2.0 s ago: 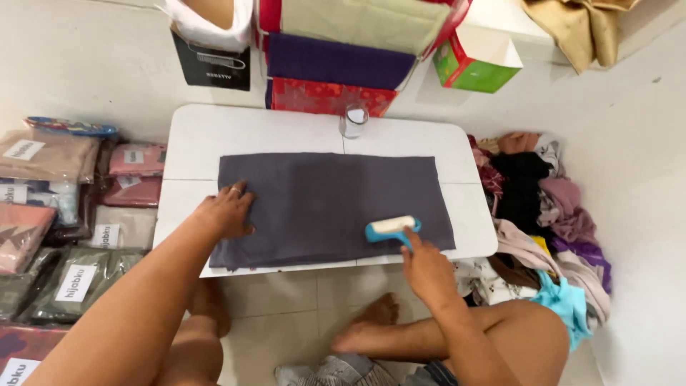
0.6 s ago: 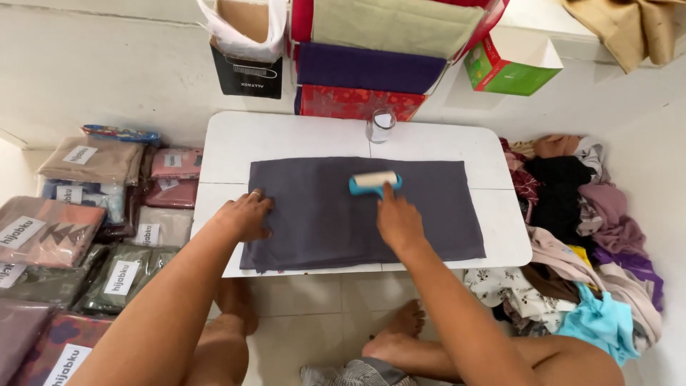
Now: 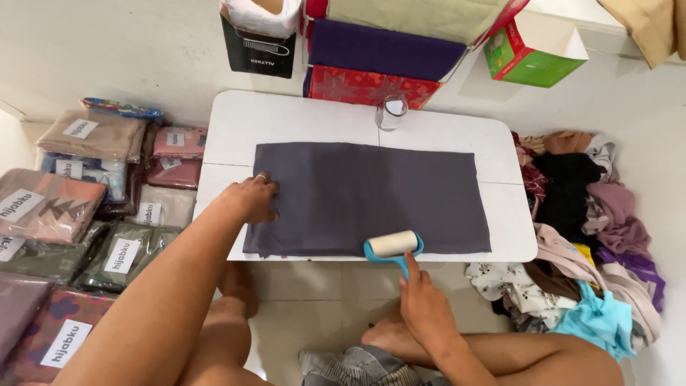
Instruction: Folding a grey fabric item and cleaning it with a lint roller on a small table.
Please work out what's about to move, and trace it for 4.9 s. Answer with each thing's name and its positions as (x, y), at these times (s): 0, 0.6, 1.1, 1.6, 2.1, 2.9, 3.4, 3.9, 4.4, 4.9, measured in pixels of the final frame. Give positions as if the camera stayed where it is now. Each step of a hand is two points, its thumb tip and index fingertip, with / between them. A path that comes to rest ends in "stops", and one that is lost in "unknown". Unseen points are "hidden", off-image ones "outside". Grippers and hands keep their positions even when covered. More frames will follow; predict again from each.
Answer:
blue-handled lint roller: (394, 249) (352, 167) (346, 231) (366, 224) (249, 210) (251, 170) (259, 149) (356, 153) (510, 168) (561, 46)
left hand: (273, 214)/(274, 191) (270, 224)/(274, 213) (267, 220)/(271, 207) (253, 204)/(255, 192) (243, 186)/(244, 171) (233, 189)/(234, 179) (244, 200)/(246, 194) (257, 215)/(259, 201) (258, 210)/(254, 200) (270, 208)/(281, 205)
right hand: (404, 277)/(408, 252) (358, 192)/(365, 175) (364, 262)/(367, 241) (396, 220)/(392, 207) (295, 202)/(292, 191) (290, 164)/(287, 153) (292, 148)/(289, 140) (379, 160)/(375, 150) (524, 174)/(522, 163) (565, 69)/(573, 57)

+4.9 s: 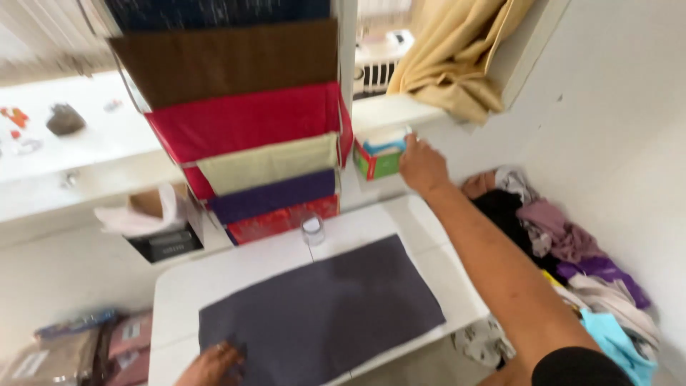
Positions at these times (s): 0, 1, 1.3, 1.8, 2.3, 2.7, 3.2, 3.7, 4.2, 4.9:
grey fabric: (319, 311) (324, 321) (325, 328) (345, 341) (332, 315) (332, 304) (318, 299) stops
blue-handled lint roller: (385, 148) hidden hidden hidden (367, 163) (367, 163) (367, 163) (367, 163) (367, 163) (394, 145)
left hand: (231, 363)/(242, 354) outside outside (179, 370)/(185, 358) (221, 298)/(224, 295) (213, 292)/(210, 284) (267, 326)/(251, 285) (269, 357)/(254, 306) (260, 385)/(246, 323) (217, 325)/(218, 287)
right hand: (408, 153)/(410, 142) (425, 328)/(415, 326) (443, 329)/(430, 328) (466, 274)/(463, 269) (401, 237)/(400, 235) (394, 231)/(397, 223) (370, 265)/(366, 232) (379, 300)/(364, 258) (400, 318)/(378, 271) (404, 144)/(408, 133)

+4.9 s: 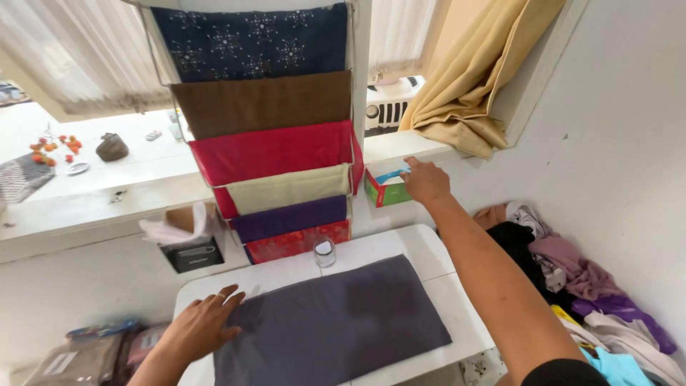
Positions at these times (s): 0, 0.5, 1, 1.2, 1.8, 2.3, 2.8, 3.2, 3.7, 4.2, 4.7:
blue-handled lint roller: (391, 177) (381, 303) (351, 337) (386, 320) (417, 296) (333, 318) (390, 305) (313, 338) (248, 363) (228, 371) (277, 323)
left hand: (232, 332)/(235, 297) (241, 357)/(227, 331) (270, 385)/(265, 366) outside/(262, 375) (273, 385)/(258, 371) (266, 372)/(262, 352) (265, 373)/(259, 349) (245, 379)/(247, 356) (241, 337)/(238, 317) (204, 367)/(214, 348) (206, 361)/(213, 343)
right hand: (403, 177)/(408, 167) (403, 283)/(387, 268) (374, 326)/(359, 320) (405, 314)/(392, 311) (441, 294)/(426, 290) (364, 319)/(351, 313) (423, 305)/(410, 300) (348, 338)/(335, 332) (284, 362)/(274, 356) (258, 370)/(246, 367) (329, 319)/(321, 314)

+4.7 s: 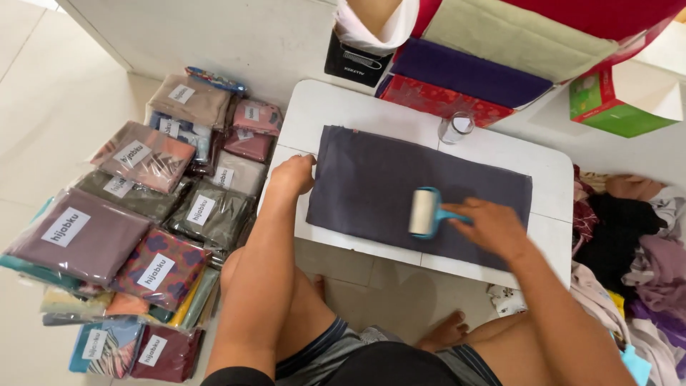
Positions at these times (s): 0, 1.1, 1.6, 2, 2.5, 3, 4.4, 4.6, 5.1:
blue-handled lint roller: (427, 212) (381, 182) (331, 165) (320, 162) (368, 157) (361, 151) (514, 180) stops
left hand: (305, 179)/(313, 165) (301, 172)/(306, 156) (301, 167)/(307, 156) (301, 166)/(306, 154) (307, 160)/(310, 156) (336, 161)/(344, 134) (346, 179)/(345, 158) stops
right hand: (450, 223)/(441, 211) (411, 191)/(400, 179) (360, 177)/(351, 164) (347, 170)/(338, 158) (392, 161)/(383, 151) (386, 164)/(376, 149) (522, 206)/(526, 192) (524, 210)/(526, 195) (524, 207)/(530, 190)

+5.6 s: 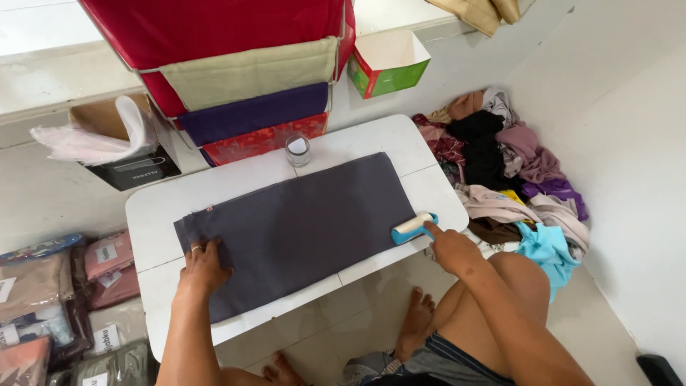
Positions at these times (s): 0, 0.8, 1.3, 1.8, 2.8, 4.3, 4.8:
blue-handled lint roller: (414, 227) (339, 172) (379, 250) (305, 182) (310, 212) (421, 192) (320, 244)
left hand: (230, 269)/(216, 241) (228, 271)/(218, 248) (230, 277)/(217, 246) (231, 274)/(221, 249) (218, 265)/(198, 248) (226, 271)/(217, 262) (212, 265)/(202, 253)
right hand: (434, 241)/(428, 223) (354, 189)/(351, 171) (395, 269)/(393, 248) (314, 202)/(314, 187) (337, 207)/(321, 198) (445, 189)/(429, 182) (344, 238)/(329, 231)

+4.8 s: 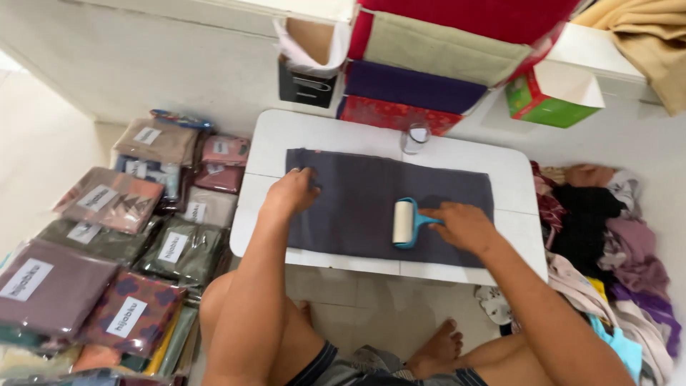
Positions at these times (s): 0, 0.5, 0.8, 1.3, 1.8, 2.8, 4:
blue-handled lint roller: (407, 222) (322, 211) (300, 215) (305, 222) (451, 239) (486, 200) (557, 108)
left hand: (315, 193)/(309, 180) (298, 189)/(291, 174) (293, 188)/(287, 177) (285, 212)/(298, 189) (281, 236)/(297, 195) (297, 241)/(301, 221) (309, 160)/(325, 140)
right hand: (433, 228)/(421, 216) (333, 211)/(321, 200) (315, 213)/(303, 200) (335, 235)/(324, 217) (494, 250)/(478, 232) (548, 244)/(546, 209) (472, 192)/(466, 165)

